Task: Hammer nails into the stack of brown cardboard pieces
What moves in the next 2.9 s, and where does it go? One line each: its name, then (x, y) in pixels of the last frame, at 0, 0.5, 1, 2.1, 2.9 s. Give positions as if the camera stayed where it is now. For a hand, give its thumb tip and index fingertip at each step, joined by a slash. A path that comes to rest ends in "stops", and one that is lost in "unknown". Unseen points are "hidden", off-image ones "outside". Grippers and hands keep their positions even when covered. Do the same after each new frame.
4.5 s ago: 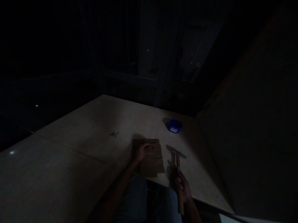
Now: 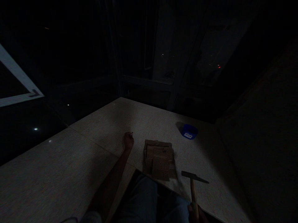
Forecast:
wooden-handled hammer: hidden (188, 192) (186, 193) (176, 175) (171, 158)
small dark nail: (131, 134) (159, 149) stops
left hand: (131, 135)/(133, 134) (160, 148)/(161, 148) (160, 150)/(163, 150) (162, 152)/(163, 151) (162, 152)/(164, 151)

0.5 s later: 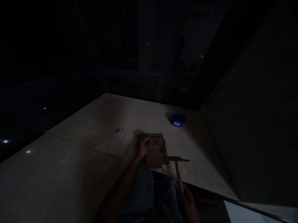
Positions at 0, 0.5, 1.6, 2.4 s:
wooden-handled hammer: (179, 174) (177, 175) (167, 162) (162, 147)
right hand: (177, 184)/(173, 186) (175, 185)/(173, 186) (165, 169)/(164, 170) (161, 154)/(160, 153)

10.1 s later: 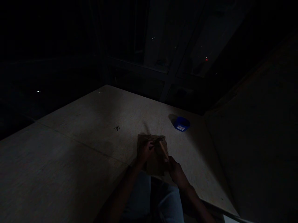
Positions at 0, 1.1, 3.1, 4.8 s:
wooden-handled hammer: (165, 152) (185, 165) (188, 167) (187, 167)
left hand: (153, 147)/(154, 142) (137, 139)/(138, 133) unknown
right hand: (165, 159)/(162, 157) (183, 168)/(182, 173) (185, 168)/(184, 172) (185, 168)/(183, 169)

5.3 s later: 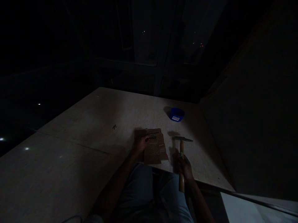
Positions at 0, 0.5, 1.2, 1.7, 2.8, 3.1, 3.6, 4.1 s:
wooden-handled hammer: (182, 154) (181, 153) (179, 153) (170, 147) (157, 145) (155, 145) (175, 151) (186, 156)
left hand: (150, 139)/(152, 136) (150, 139)/(151, 137) (150, 140)/(151, 137) (149, 140)/(151, 137) (149, 141)/(150, 138) (149, 140)/(149, 138) (149, 140)/(150, 136) (127, 134)/(128, 129)
right hand: (178, 154)/(178, 157) (177, 154)/(178, 158) (175, 155)/(176, 157) (169, 153)/(167, 154) (157, 149)/(155, 148) (155, 151)/(154, 150) (174, 157)/(172, 160) (183, 159)/(183, 164)

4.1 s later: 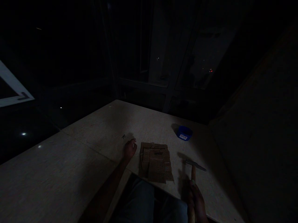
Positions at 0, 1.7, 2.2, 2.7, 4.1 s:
wooden-handled hammer: (193, 179) (193, 182) (195, 183) (196, 183) (179, 171)
small dark nail: hidden (143, 139) (153, 151) stops
left hand: (134, 145)/(136, 140) (142, 142)/(142, 139) (153, 151)/(153, 151) (153, 153)/(154, 151) (154, 155)/(155, 151)
right hand: (191, 182)/(190, 188) (189, 181)/(190, 188) (191, 182)/(191, 186) (191, 182)/(190, 187) (177, 176)/(175, 177)

